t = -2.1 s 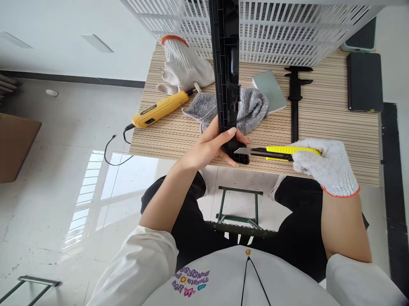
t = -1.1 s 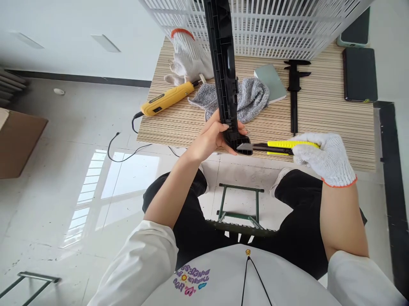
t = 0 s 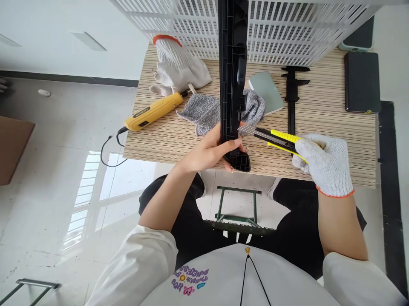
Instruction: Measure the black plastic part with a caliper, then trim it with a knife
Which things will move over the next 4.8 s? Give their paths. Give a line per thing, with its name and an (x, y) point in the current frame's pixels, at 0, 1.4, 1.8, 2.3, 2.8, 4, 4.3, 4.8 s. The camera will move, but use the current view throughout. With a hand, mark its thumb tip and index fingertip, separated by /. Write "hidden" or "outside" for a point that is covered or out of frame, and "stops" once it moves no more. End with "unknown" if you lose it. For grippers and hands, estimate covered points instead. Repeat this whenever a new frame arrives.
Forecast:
yellow and black utility knife: (282, 141) (278, 146) (279, 140) (280, 139) (277, 151) hidden hidden (280, 136)
left hand: (243, 141)/(244, 128) (241, 150)/(242, 137) (237, 130)/(246, 136) (240, 134)/(247, 135) (233, 145)/(241, 143) (229, 135)/(240, 141) (243, 147)/(245, 146) (245, 158)/(251, 129)
right hand: (291, 143)/(301, 159) (288, 148)/(290, 156) (291, 144)/(306, 159) (292, 144)/(301, 157) (287, 155)/(287, 163) unknown

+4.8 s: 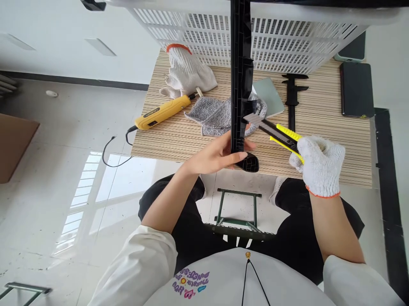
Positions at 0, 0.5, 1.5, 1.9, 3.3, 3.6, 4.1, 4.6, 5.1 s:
long black plastic part: (242, 75) (237, 78) (249, 29) (241, 34) (237, 39) (234, 31) (229, 15) (222, 34) (227, 28)
yellow and black utility knife: (281, 137) (279, 141) (276, 148) (277, 149) (280, 121) (278, 123) (282, 120) (283, 122) (295, 106)
left hand: (248, 156)/(254, 130) (235, 148)/(243, 140) (235, 140)/(236, 130) (232, 141)/(233, 133) (235, 135)/(237, 135) (228, 124)/(237, 131) (235, 112)/(245, 135) (235, 110)/(246, 129) (231, 102)/(246, 125)

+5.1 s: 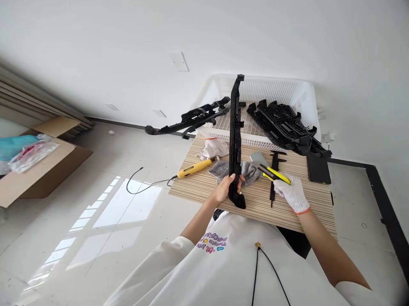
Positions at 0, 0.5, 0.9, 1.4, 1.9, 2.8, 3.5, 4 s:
long black plastic part: (235, 138) (234, 141) (236, 141) (238, 141) (249, 145) (253, 152) stops
yellow and black utility knife: (273, 173) (279, 173) (267, 163) (262, 167) (282, 179) (282, 185) (277, 194) (279, 180)
left hand: (234, 173)/(244, 182) (235, 173)/(245, 181) (235, 174)/(245, 182) (236, 173)/(247, 183) (251, 169)/(253, 177) (246, 171)/(253, 177) (245, 171)/(248, 180) (250, 165)/(250, 172)
right hand: (271, 181)/(273, 181) (274, 182)/(275, 177) (265, 173)/(266, 164) (264, 176)/(262, 166) (280, 187)/(280, 174) (276, 183)/(285, 188) (272, 192)/(276, 191) (274, 181)/(279, 182)

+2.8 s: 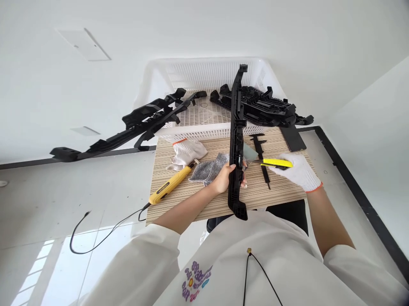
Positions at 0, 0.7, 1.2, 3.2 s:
long black plastic part: (236, 140) (236, 140) (237, 143) (229, 145)
yellow and black utility knife: (274, 163) (270, 174) (269, 160) (263, 149)
left hand: (237, 163)/(245, 166) (236, 163)/(240, 171) (240, 155)/(240, 162) (234, 160)/(235, 169)
right hand: (268, 163)/(276, 165) (266, 174)/(268, 171) (266, 162)/(269, 162) (259, 152)/(268, 156)

